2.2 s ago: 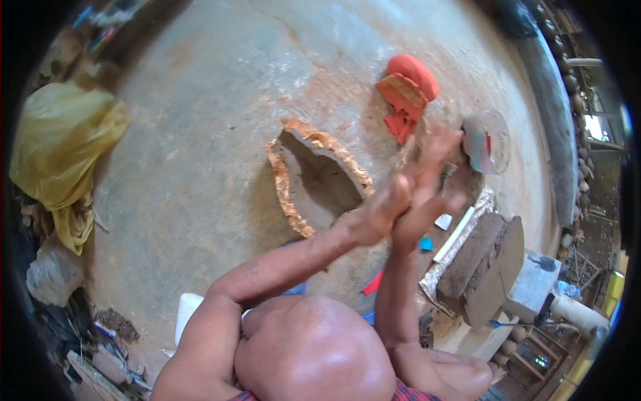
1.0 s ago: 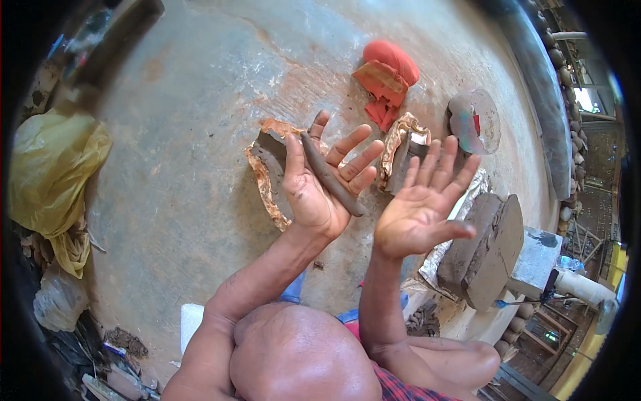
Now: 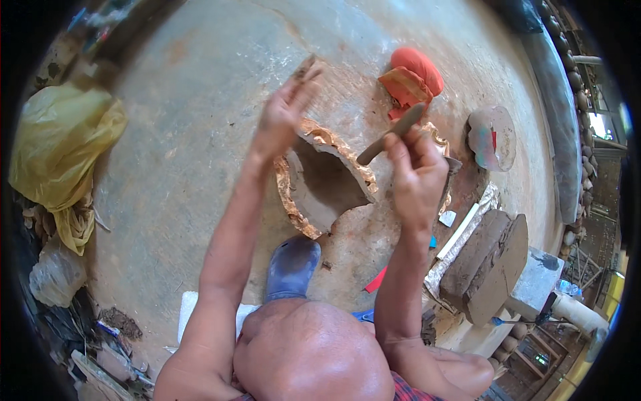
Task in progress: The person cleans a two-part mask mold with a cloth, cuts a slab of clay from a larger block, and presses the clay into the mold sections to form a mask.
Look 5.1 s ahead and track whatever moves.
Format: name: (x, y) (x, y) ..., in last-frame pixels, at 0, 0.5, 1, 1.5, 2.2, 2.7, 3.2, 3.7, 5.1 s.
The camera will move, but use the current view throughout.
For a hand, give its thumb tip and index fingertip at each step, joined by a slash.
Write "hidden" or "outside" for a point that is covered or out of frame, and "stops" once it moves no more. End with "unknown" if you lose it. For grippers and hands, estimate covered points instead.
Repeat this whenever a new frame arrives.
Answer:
clay-lined tapered mold half: (324, 180) (313, 186) (314, 187) (311, 188) (307, 188) (301, 186) (298, 188) (314, 187) (321, 182)
rolled clay coil: (391, 134) (309, 123) (294, 122) (299, 125) (303, 149) (305, 156) (306, 157) hidden hidden
left hand: (309, 86)/(319, 69) (278, 152)/(281, 135) (292, 162)/(289, 147) (292, 158)/(291, 148) (297, 146)/(297, 146) (300, 148)/(296, 152) (299, 150)/(299, 152) (304, 153)/(297, 153) (282, 177)/(284, 138)
right hand: (384, 139)/(388, 129) (303, 118)/(314, 115) (288, 122)/(297, 114) (297, 126)/(311, 107) (309, 148)/(314, 145) (303, 156)/(313, 154) (301, 158)/(310, 155) (366, 148)/(369, 141) (408, 228)/(412, 221)

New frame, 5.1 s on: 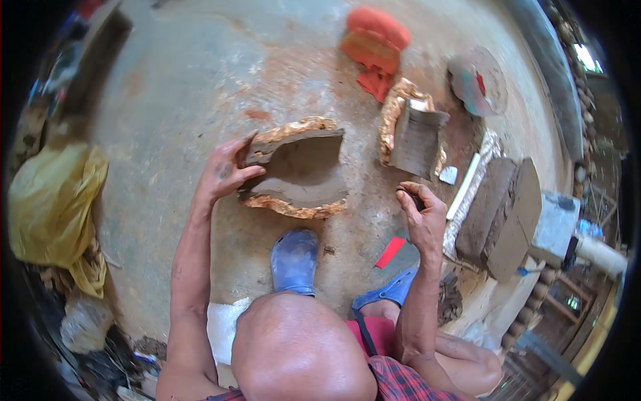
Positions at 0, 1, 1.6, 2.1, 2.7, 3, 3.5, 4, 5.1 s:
clay-lined tapered mold half: (295, 168) (290, 162) (277, 158) (268, 161) (272, 150) (266, 153) (273, 160) (273, 160) (242, 131)
red plastic scraper: (390, 253) (390, 253) (386, 216) (230, 156) (251, 185) (267, 200) (347, 226) (368, 228) (409, 237)
small clay scrap: hidden hidden hidden hidden hidden (276, 208) (256, 227) (390, 245) hidden
left hand: (256, 175)/(249, 135) (241, 169)/(248, 166) (215, 149)/(232, 143) (299, 197)/(258, 189) (296, 198)/(270, 187) (291, 198)/(260, 185) (275, 235)/(271, 214) (365, 261)/(374, 209) (200, 129)/(211, 127)
right hand: (399, 195)/(403, 186) (379, 240)/(401, 228) (377, 211)/(381, 207) (258, 169)/(227, 151) (263, 182)/(249, 176) (271, 188)/(267, 188) (361, 229)/(361, 209) (383, 259)/(387, 235) (411, 242)/(417, 235)

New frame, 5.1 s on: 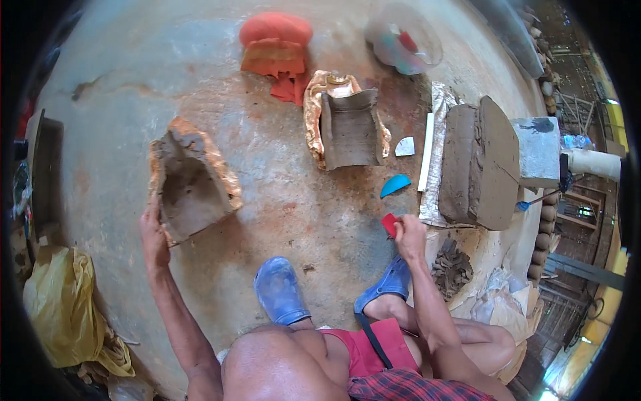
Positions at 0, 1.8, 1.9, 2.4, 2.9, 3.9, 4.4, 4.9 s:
clay-lined tapered mold half: (192, 182) (172, 170) stops
clay-lined square-ended mold half: (346, 122) (355, 191) (343, 191) (354, 191) (359, 190) (336, 193) (330, 188) (352, 187)
red plastic scraper: (391, 225) (407, 212) stops
left hand: (154, 197)/(164, 190) (313, 177)/(307, 176) (308, 181)/(306, 180) (314, 183)/(314, 181) (330, 190)/(326, 181) (292, 191)/(297, 187) (299, 185)/(299, 175) (312, 181)/(312, 183)
right hand: (396, 228)/(399, 219) (350, 185)/(361, 144) (335, 179)/(341, 141) (345, 181)/(349, 142) (376, 189)/(359, 185) (353, 186)/(339, 210) (396, 200)/(358, 186) (378, 153)/(388, 114)

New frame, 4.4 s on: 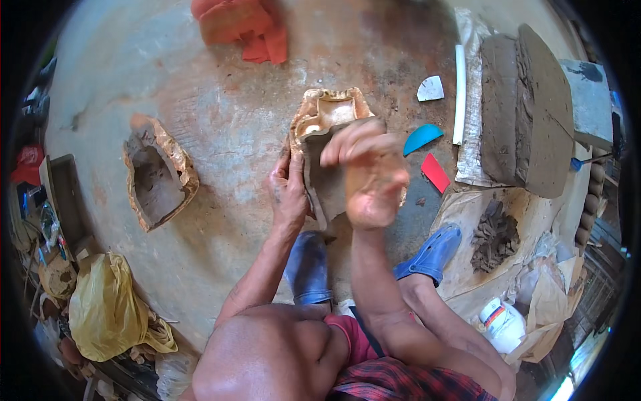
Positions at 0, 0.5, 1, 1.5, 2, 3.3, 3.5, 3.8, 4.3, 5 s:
clay-lined square-ended mold half: (339, 150) (354, 150) (357, 149) (363, 143) (366, 151) (345, 148) (345, 148) (352, 145) (353, 151) (348, 151)
red plastic scraper: (436, 173) (436, 173) (436, 173) (436, 173) (441, 176) (374, 115) (356, 118) (350, 136) (300, 188) (431, 143)
lump of clay trimmings: hidden hidden hidden hidden hidden hidden hidden hidden (313, 144) (262, 120)
left hand: (298, 152)/(301, 139) (311, 146)/(315, 147) (320, 147)/(323, 142) (325, 143)/(321, 129) (331, 114)/(333, 110) (321, 199)/(310, 145) (316, 203)/(309, 147) (314, 203)/(308, 142) (311, 192)/(303, 135) (285, 114)/(280, 109)
right hand: (398, 176)/(348, 156) (369, 107)/(385, 48) (380, 89)/(401, 44) (368, 116)/(383, 55) (451, 180)/(457, 168) (378, 130)/(371, 123) (369, 130)/(360, 124) (359, 144)/(350, 137) (324, 191)/(320, 182) (428, 152)/(428, 146)

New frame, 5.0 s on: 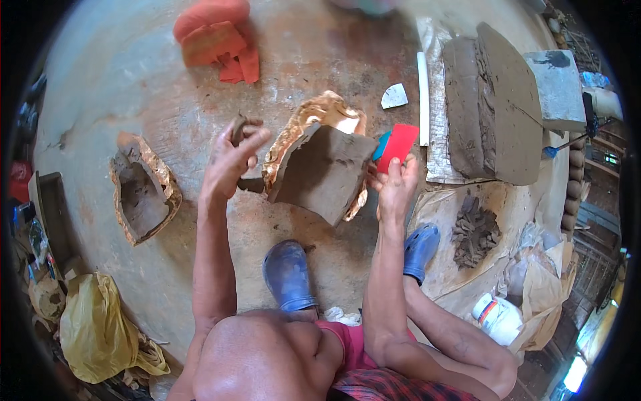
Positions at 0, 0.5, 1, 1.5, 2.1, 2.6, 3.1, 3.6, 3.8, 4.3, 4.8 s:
clay-lined square-ended mold half: (320, 160) (321, 155) (318, 154) (318, 154) (317, 154) (319, 151) stops
red plastic scraper: (398, 147) (370, 89) (414, 160) (382, 168) (353, 137) (318, 141) (412, 113) (412, 120) (412, 123) (413, 131) (413, 131)
lump of clay trimmings: (240, 135) (267, 218) (257, 232) (278, 90) (291, 106) (287, 111) (253, 92) (357, 130) (368, 164) (376, 198) (396, 209)
left hand: (261, 128)/(257, 125) (279, 213)/(276, 205) (263, 229)/(264, 209) (303, 104)/(302, 81) (312, 120)/(299, 104) (305, 119)/(293, 109) (256, 88)/(257, 80) (332, 112)/(377, 102) (357, 117)/(396, 115) (333, 184)/(365, 169) (274, 160)/(262, 123)
right hand: (395, 156)/(396, 151) (377, 99)/(372, 95) (415, 172)/(411, 167) (382, 176)/(376, 174) (358, 146)/(352, 145) (320, 142)/(322, 142) (410, 122)/(412, 120) (425, 134)/(391, 75) (422, 214)/(402, 121) (349, 213)/(375, 171) (394, 201)/(403, 197)

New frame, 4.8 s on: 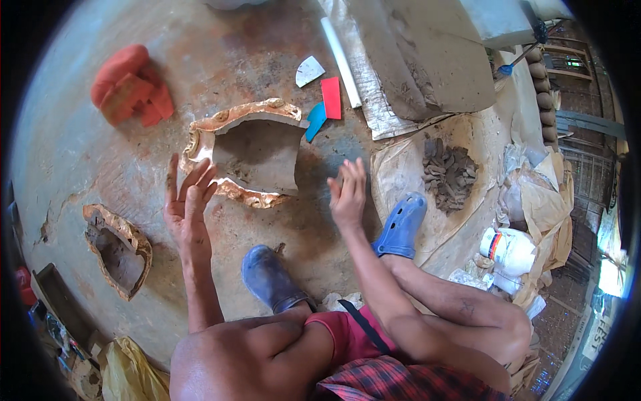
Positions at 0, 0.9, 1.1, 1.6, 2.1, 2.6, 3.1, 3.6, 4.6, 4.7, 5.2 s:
clay-lined square-ended mold half: (248, 152) (259, 149) (255, 145) (253, 144) (253, 142) (253, 146) (254, 146) (245, 148) (256, 142) (250, 143) (263, 146)
lump of clay trimmings: (340, 180) (343, 181) hidden hidden hidden (335, 219) (321, 199) (321, 199) (350, 187) (352, 186) (338, 196)
left hand: (193, 186)/(177, 155) (195, 141)/(193, 132) (192, 130)/(185, 118) (199, 130)/(192, 119) (198, 126)/(191, 114) (197, 126)/(184, 115) (194, 129)/(178, 120) (194, 126)/(180, 117) (203, 125)/(189, 115) (195, 125)/(185, 114) (208, 129)/(211, 123)
right hand: (340, 173)/(349, 165) (337, 149)/(372, 125) (311, 231)/(333, 186) (315, 230)/(340, 191) (316, 239)/(337, 203) (345, 228)/(338, 207) (326, 167)/(349, 129) (315, 160)/(336, 120) (314, 172)/(328, 138) (313, 172)/(328, 137) (355, 189)/(369, 174)

